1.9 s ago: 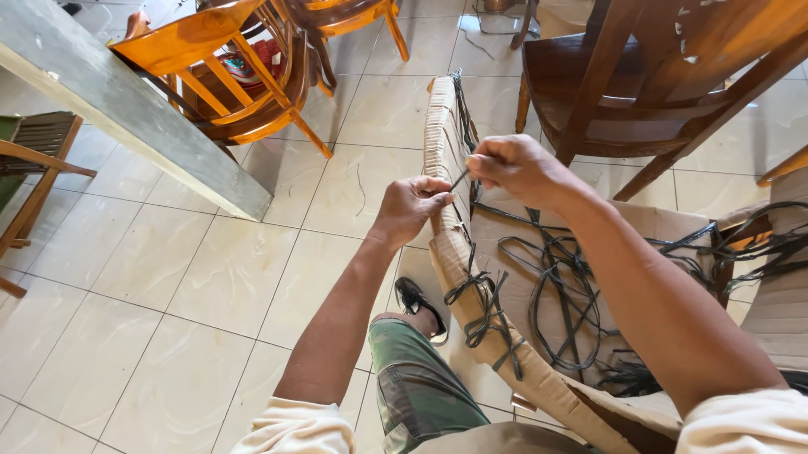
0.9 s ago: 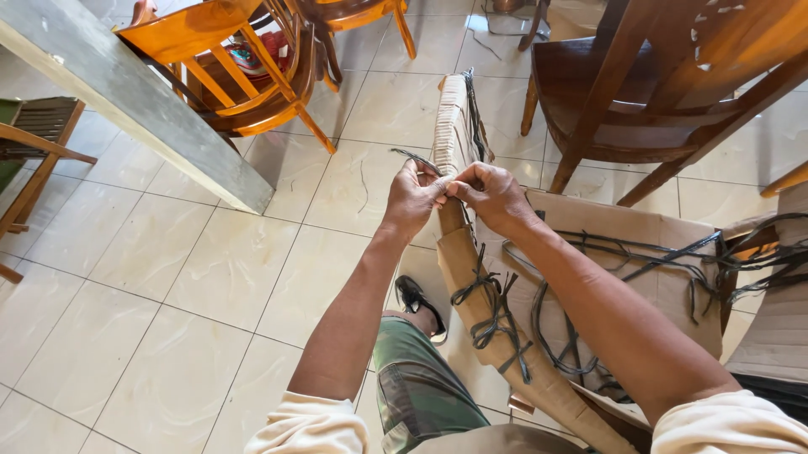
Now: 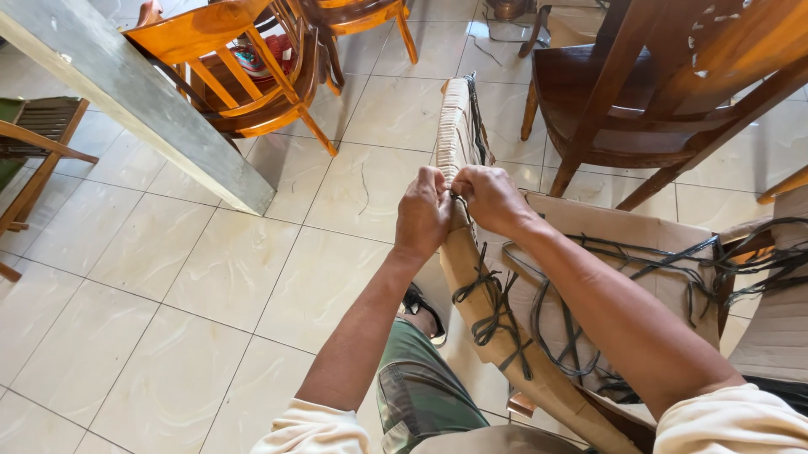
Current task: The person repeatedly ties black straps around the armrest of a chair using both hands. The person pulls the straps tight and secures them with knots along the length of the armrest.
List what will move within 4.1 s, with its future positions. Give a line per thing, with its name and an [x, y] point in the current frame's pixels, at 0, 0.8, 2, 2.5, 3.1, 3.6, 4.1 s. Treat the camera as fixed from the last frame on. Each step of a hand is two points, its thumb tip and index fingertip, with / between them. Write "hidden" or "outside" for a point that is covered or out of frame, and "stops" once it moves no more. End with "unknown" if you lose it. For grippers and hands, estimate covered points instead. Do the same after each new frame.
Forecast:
black strap: hidden hidden [511, 242] [512, 261] [589, 156] [577, 184] [635, 175]
left hand: [445, 195]/[442, 185] [447, 201]/[446, 194] [413, 337]/[387, 310] [415, 338]/[390, 317] [385, 240]/[382, 229] [508, 127]/[516, 137] [466, 135]/[485, 153]
right hand: [461, 190]/[456, 191] [458, 187]/[458, 195] [546, 229]/[544, 224] [533, 298]/[515, 280] [598, 152]/[581, 148] [647, 211]/[618, 196] [772, 170]/[774, 146]

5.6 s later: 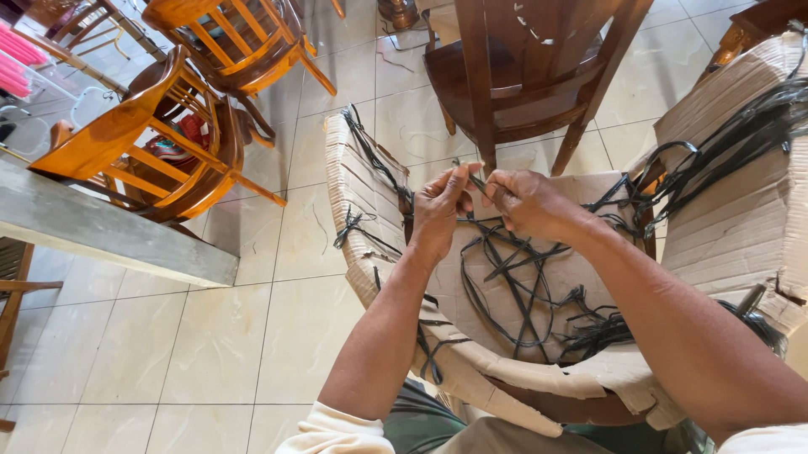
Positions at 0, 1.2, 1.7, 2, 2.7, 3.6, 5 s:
black strap: [477, 184] [481, 203] [493, 192] [482, 184] [526, 153] [452, 203] [417, 260]
left hand: [462, 168]/[474, 164] [466, 168]/[495, 167] [495, 188]/[494, 187] [487, 181]/[494, 191] [466, 179]/[470, 186] [460, 203]/[461, 215] [417, 261]/[417, 271]
right hand: [494, 188]/[492, 206] [488, 196]/[484, 191] [495, 166]/[508, 193] [489, 186]/[486, 169] [635, 100]/[616, 123] [455, 210]/[439, 154] [429, 256]/[416, 229]

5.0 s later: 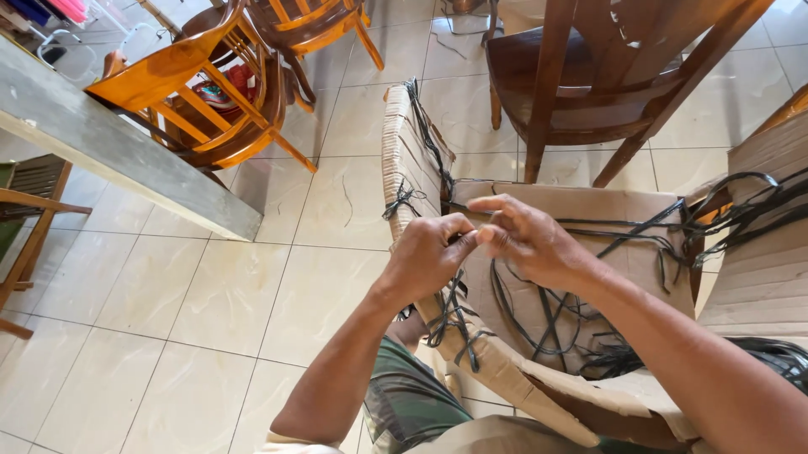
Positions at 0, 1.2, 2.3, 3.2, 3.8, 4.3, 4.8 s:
black strap: [473, 235] [474, 286] [466, 248] [414, 228] [424, 226] [416, 237] [415, 233]
left hand: [476, 235]/[473, 245] [428, 317]/[436, 333] [393, 229]/[393, 238] [410, 224]/[421, 246] [404, 226]/[413, 238] [406, 225]/[412, 242] [403, 222]/[412, 234]
right hand: [486, 233]/[474, 205] [495, 290]/[497, 291] [485, 228]/[487, 242] [419, 228]/[417, 226] [456, 213]/[453, 227] [414, 226]/[406, 199] [433, 226]/[424, 224]

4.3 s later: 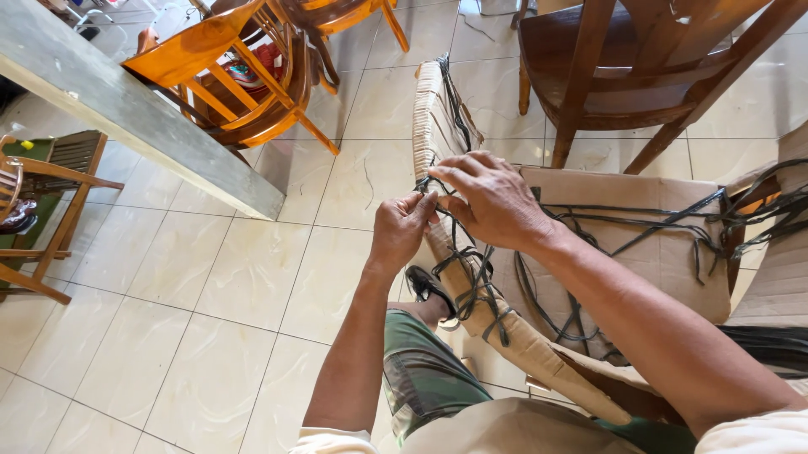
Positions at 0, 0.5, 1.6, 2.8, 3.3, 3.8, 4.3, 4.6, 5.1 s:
black strap: [442, 209] [441, 205] [443, 197] [438, 202] [438, 206] [425, 210] [444, 207] [441, 207] [444, 213]
left hand: [432, 197]/[437, 215] [429, 194]/[437, 206] [425, 193]/[432, 191] [429, 195]/[434, 199] [429, 192]/[436, 204] [416, 184]/[422, 199] [438, 205]/[433, 225] [437, 213]/[437, 233] [409, 229]/[413, 246]
right hand: [440, 197]/[433, 170] [460, 199]/[449, 197] [460, 185]/[452, 168] [440, 195]/[434, 161] [438, 211]/[440, 188] [432, 213]/[436, 213] [438, 213]/[439, 215] [437, 212]/[436, 214] [491, 202]/[487, 215]

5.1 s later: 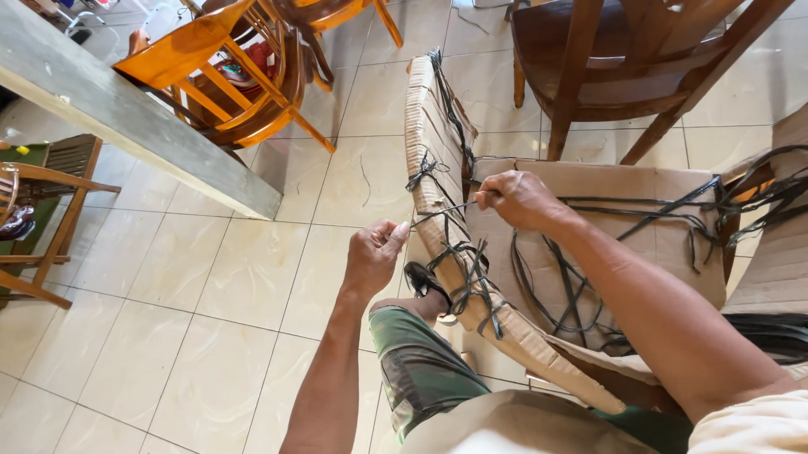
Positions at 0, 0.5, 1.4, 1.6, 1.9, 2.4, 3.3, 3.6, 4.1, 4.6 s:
black strap: [439, 212] [455, 208] [450, 200] [448, 201] [442, 203] [437, 203] [441, 206] [440, 206] [439, 207] [446, 198]
left hand: [404, 228]/[409, 244] [430, 195]/[436, 203] [446, 198]/[447, 208] [439, 190]/[439, 195] [432, 187]/[429, 186] [435, 210]/[417, 189] [434, 210]/[435, 203] [427, 214]/[426, 208] [409, 225]/[409, 224] [441, 319]/[411, 289]
right hand: [486, 200]/[482, 213] [518, 181]/[512, 198] [451, 189]/[441, 186] [452, 200]/[446, 199] [437, 204]/[436, 197] [444, 200]/[440, 201] [446, 200]/[446, 206] [444, 192]/[448, 198] [461, 193]/[462, 201] [530, 189]/[528, 193]

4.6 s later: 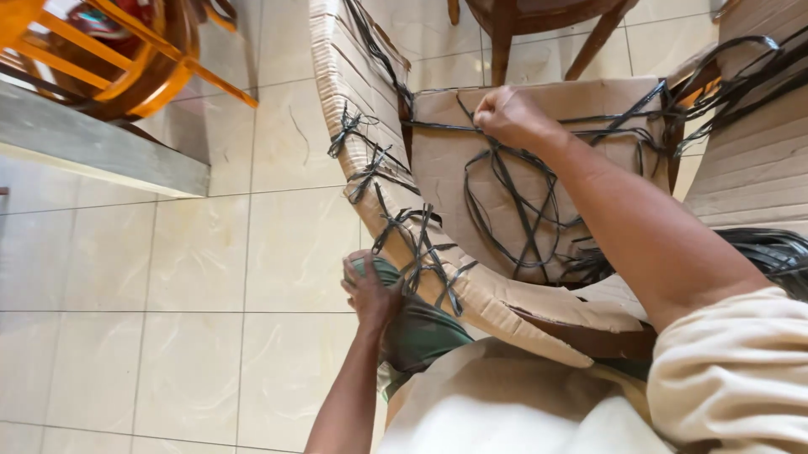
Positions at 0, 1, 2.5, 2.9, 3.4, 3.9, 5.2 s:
black strap: [471, 189] [473, 149] [496, 190] stops
bunch of black straps: [375, 44] [375, 44] [383, 13] outside outside [548, 31] outside
left hand: [407, 276]/[369, 251] [400, 284]/[367, 268] [317, 231]/[318, 223] [352, 112]/[357, 101] outside [551, 44]/outside [435, 32]/[437, 49]
right hand: [480, 121]/[479, 126] [467, 118]/[470, 119] [394, 52]/[390, 45] outside [562, 57]/[545, 52] [568, 32]/[553, 41] outside

